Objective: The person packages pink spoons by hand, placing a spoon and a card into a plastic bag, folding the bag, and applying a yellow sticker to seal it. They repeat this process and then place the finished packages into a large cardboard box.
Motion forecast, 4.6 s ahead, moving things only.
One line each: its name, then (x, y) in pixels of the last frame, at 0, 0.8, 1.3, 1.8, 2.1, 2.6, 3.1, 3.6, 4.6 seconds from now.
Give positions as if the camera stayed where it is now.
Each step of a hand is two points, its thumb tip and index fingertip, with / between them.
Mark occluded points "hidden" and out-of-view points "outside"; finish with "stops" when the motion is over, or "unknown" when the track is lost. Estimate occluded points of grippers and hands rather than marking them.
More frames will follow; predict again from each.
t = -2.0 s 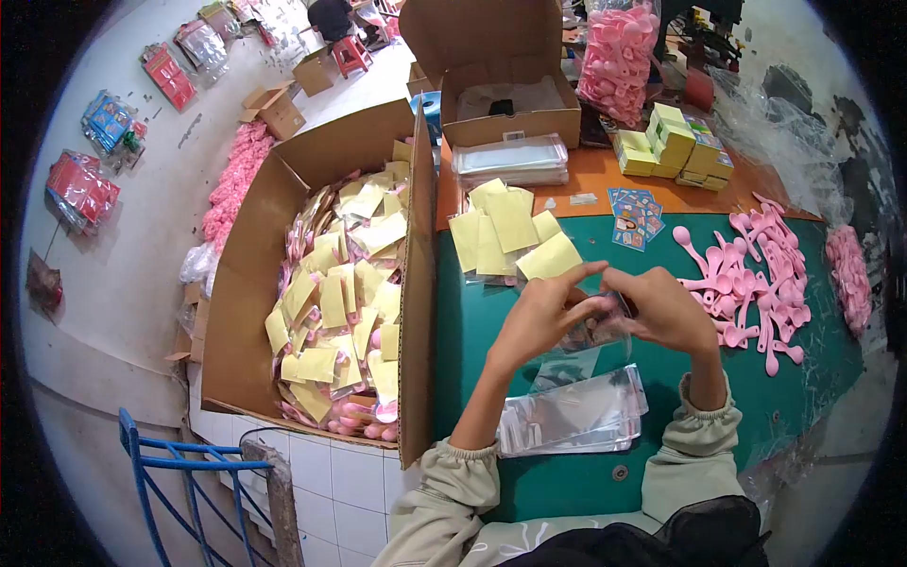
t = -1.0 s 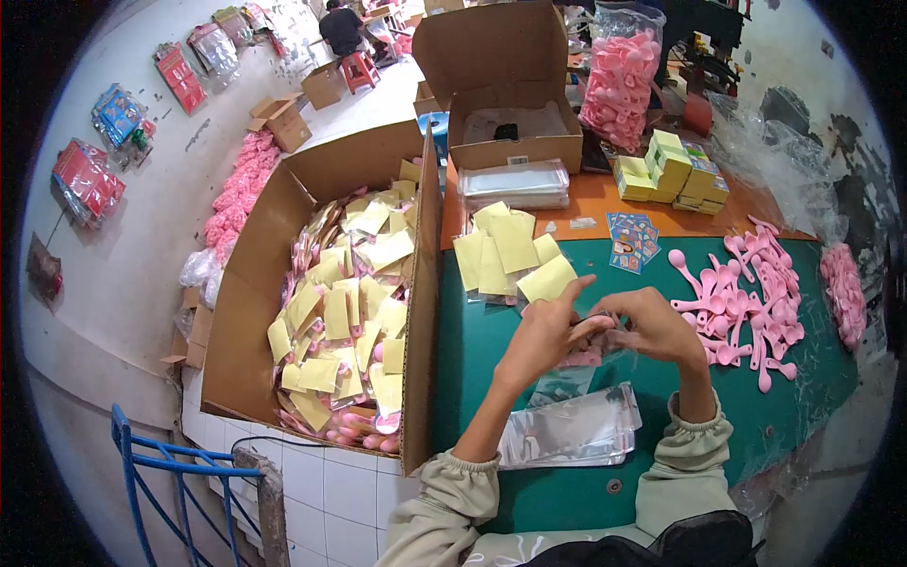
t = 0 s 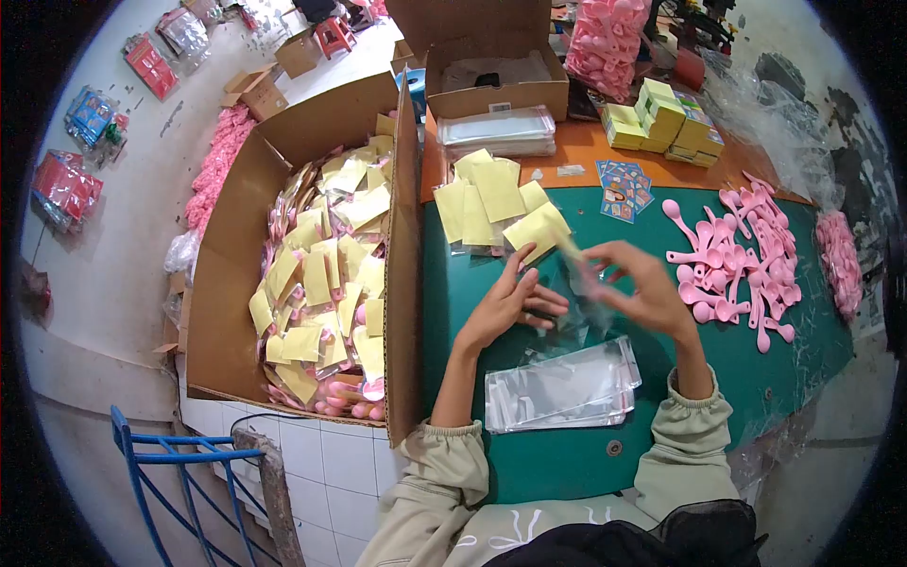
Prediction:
clear plastic bag: (575, 272) (551, 297) (551, 304) (560, 306) (561, 304) (561, 299) (555, 300) (554, 299) (457, 189)
yellow-backed picture card: (567, 248) (551, 280) (550, 289) (556, 292) (557, 291) (557, 283) (552, 286) (551, 287) (452, 184)
pink plastic spoon: hidden hidden hidden (575, 327) (577, 327) (579, 314) (573, 320) (574, 322) (482, 200)
clear plastic bag: (564, 335) (564, 335) (564, 335) (564, 335) (564, 335) (564, 335) (564, 335) (564, 335) (572, 310)
left hand: (537, 277)/(534, 250) (530, 341)/(519, 301) (542, 338)/(532, 297) (548, 339)/(555, 317) (556, 337)/(568, 334) (543, 342)/(547, 329) (543, 331)/(535, 326) (539, 330)/(533, 326) (565, 304)/(559, 283)
right hand: (596, 282)/(599, 265) (555, 371)/(553, 351) (553, 373)/(556, 360) (728, 363)/(730, 345) (801, 276)/(804, 255) (581, 335)/(590, 319) (582, 323)/(584, 322) (581, 317)/(585, 306) (698, 220)/(691, 215)

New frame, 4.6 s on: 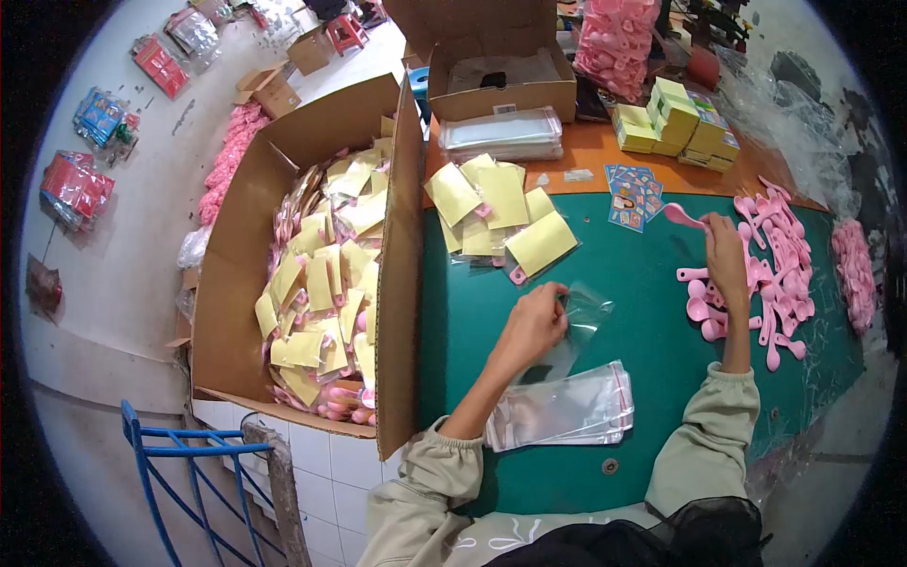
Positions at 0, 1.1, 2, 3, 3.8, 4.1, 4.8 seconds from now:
clear plastic bag: (570, 329) (587, 316) (568, 264) (544, 283) (566, 297) (564, 296) (570, 323)
pink plastic spoon: (686, 218) (600, 300) (551, 312) (524, 311) (531, 324) (532, 326) (540, 347)
yellow-backed picture card: (626, 211) (626, 211) (636, 212) (584, 213) (607, 214) (595, 261) (580, 323)
left hand: (567, 319)/(561, 295) (584, 281)/(602, 279) (544, 251)/(571, 255) (522, 250)/(549, 259) (547, 268)/(567, 277) (549, 274)/(561, 285) (579, 309)/(567, 253)
right hand: (710, 231)/(703, 225) (630, 275)/(644, 253) (634, 236)/(645, 217) (593, 234)/(611, 203) (651, 217)/(650, 166) (640, 252)/(620, 216) (587, 324)/(600, 308)

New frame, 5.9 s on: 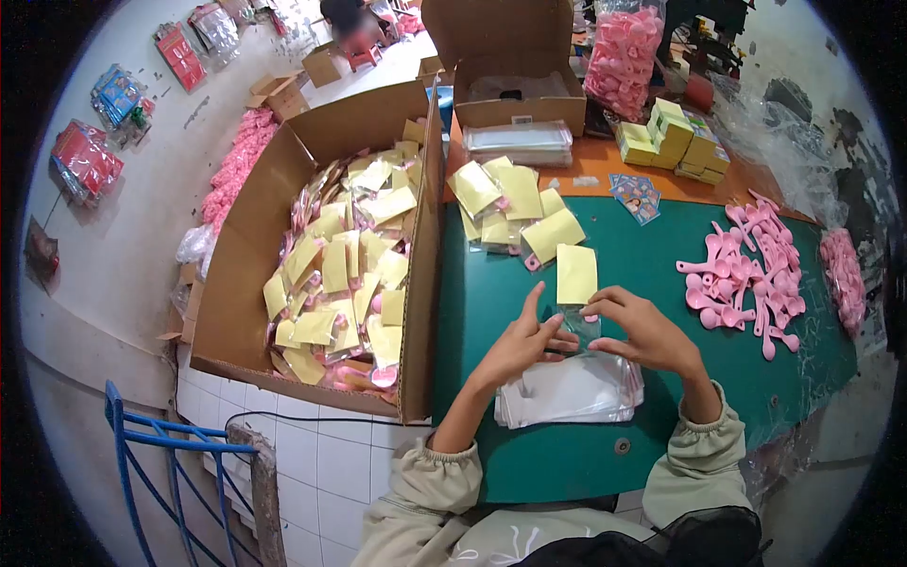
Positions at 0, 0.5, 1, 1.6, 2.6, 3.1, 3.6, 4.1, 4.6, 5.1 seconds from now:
clear plastic bag: (577, 291) (577, 292) (565, 290) (567, 299) (567, 307) (580, 299) (586, 295) (585, 290) (585, 290) (543, 232)
pink plastic spoon: hidden hidden (583, 312) hidden (587, 316) (602, 312) (607, 315) (602, 318) (601, 320) (553, 257)
yellow-backed picture card: (577, 274) (578, 274) (565, 276) (567, 286) (568, 288) (577, 282) (582, 285) (580, 283) (581, 284) (536, 223)
left hand: (558, 317)/(541, 288) (555, 328)/(550, 300) (556, 314)/(551, 282) (553, 324)/(559, 306) (555, 323)/(564, 300) (574, 324)/(587, 313) (577, 340)/(572, 327) (575, 327)/(558, 320) (577, 324)/(567, 316) (548, 264)/(533, 231)
right hand: (595, 349)/(588, 316) (575, 358)/(578, 342) (572, 387)/(575, 375) (574, 363)/(577, 344) (719, 329)/(718, 318) (605, 342)/(607, 309) (615, 331)/(616, 319) (606, 311)/(614, 307) (607, 313)/(605, 296) (679, 274)/(674, 255)

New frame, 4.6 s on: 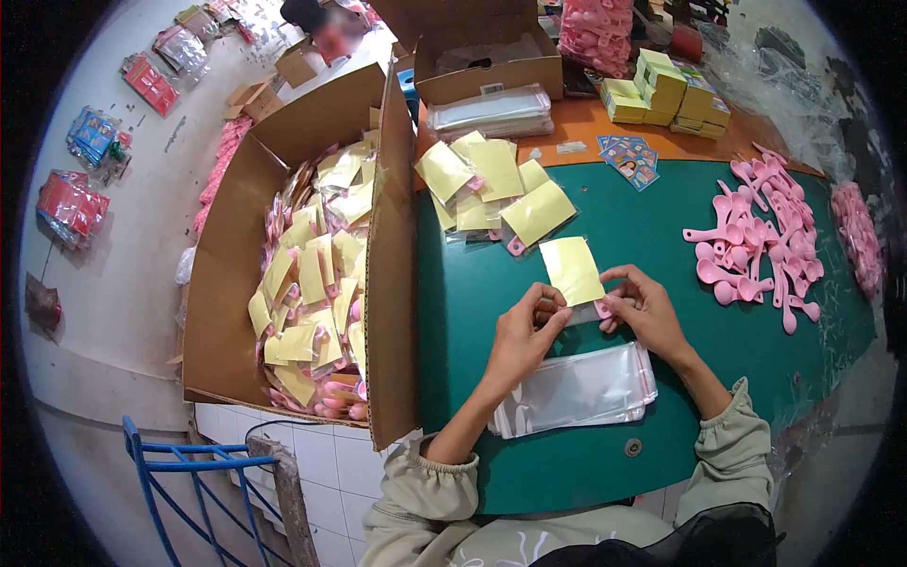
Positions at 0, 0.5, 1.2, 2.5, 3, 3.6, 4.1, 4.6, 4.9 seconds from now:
clear plastic bag: (574, 281) (509, 216) (501, 218) stops
pink plastic spoon: (601, 306) (535, 240) (528, 246) stops
yellow-backed picture card: (571, 271) (506, 204) stops
clear plastic bag: (574, 390) (574, 390) (575, 369) (586, 324) (564, 292) (531, 269) (558, 295) (606, 262) (607, 260)
pink plastic spoon: (701, 235) (695, 237) (660, 258) (603, 306) (555, 322) (507, 283) (538, 304) (598, 276) (598, 275)
yellow-backed picture card: hidden hidden (641, 171) (641, 171) (641, 171) (632, 187) (625, 268) (597, 252) (601, 245)
left hand: (571, 317)/(560, 307) (528, 253)/(505, 215) (603, 329)/(599, 326) (590, 288)/(597, 279) (556, 261)/(585, 271) (532, 211)/(558, 224) (582, 253)/(583, 258) (571, 273)/(567, 210) (559, 269)/(561, 200)
right hand: (607, 300)/(603, 279) (687, 245)/(679, 223) (689, 218)/(689, 212) (630, 257)/(633, 242) (667, 204)/(607, 230) (653, 189)/(646, 171) (637, 254)/(635, 224) (627, 248)/(643, 237) (637, 250)/(648, 248)

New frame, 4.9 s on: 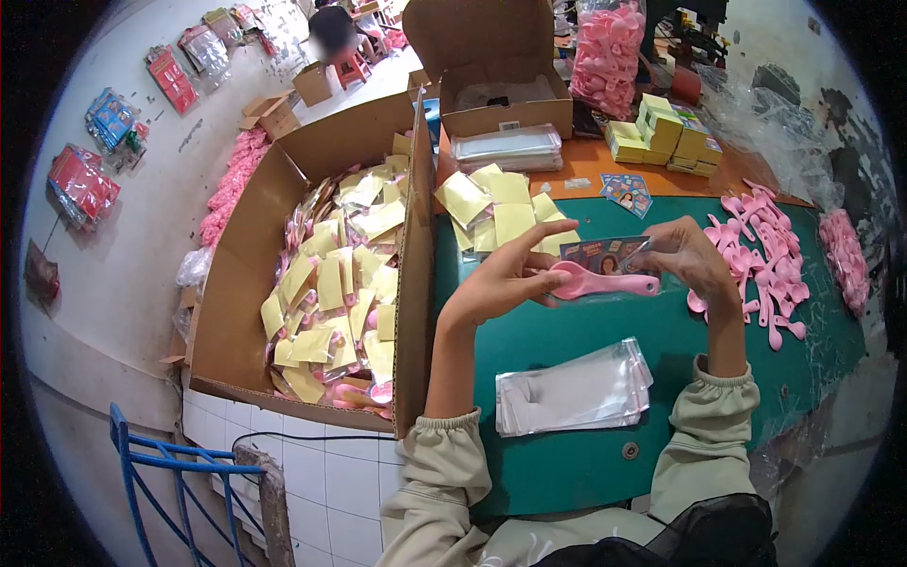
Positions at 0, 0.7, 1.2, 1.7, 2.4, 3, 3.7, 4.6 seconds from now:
clear plastic bag: (609, 269) (580, 287) (583, 290) (573, 301) (590, 306) (579, 301) (581, 301) (555, 226)
pink plastic spoon: (602, 283) hidden hidden (578, 314) (612, 311) (602, 320) (605, 320) (578, 247)
yellow-backed picture card: (605, 257) (585, 270) (584, 274) (575, 284) (581, 289) (576, 291) (579, 292) (551, 219)
left hand: (570, 278)/(572, 224) (557, 324)/(555, 294) (554, 307)/(554, 291) (549, 314)/(560, 291) (570, 342)/(580, 328) (574, 339)/(564, 332) (569, 329)/(566, 295) (606, 350)/(598, 341)
right hand: (634, 266)/(643, 265) (582, 339)/(584, 326) (571, 351)/(576, 339) (741, 294)/(741, 291) (618, 326)/(623, 314) (610, 316)/(612, 320) (613, 319)/(603, 298) (676, 316)/(669, 299)

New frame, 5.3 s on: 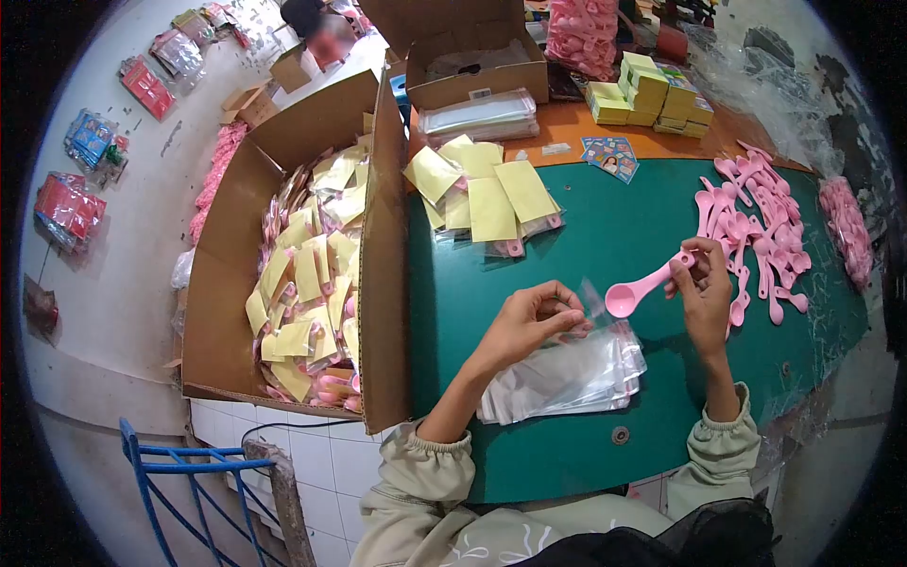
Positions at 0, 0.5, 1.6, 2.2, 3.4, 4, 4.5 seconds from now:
clear plastic bag: (567, 347) (569, 348) (583, 271) (507, 230) (577, 291) (594, 248) (569, 309)
pink plastic spoon: (646, 283) (629, 296) (609, 239) (504, 259) (553, 307) (596, 264) (590, 326)
yellow-backed picture card: (618, 163) (618, 163) (618, 163) (615, 166) (617, 269) (597, 235) (561, 286)
left hand: (581, 314)/(577, 311) (580, 317)/(579, 305) (590, 228)/(603, 266) (494, 171)/(513, 212) (599, 266)/(609, 255) (567, 274)/(569, 194) (555, 313)/(538, 281)
right hand: (673, 262)/(680, 248) (662, 275)/(675, 256) (648, 220)/(657, 193) (622, 173)/(629, 155) (628, 261)/(628, 236) (630, 230)/(648, 227) (593, 341)/(585, 301)

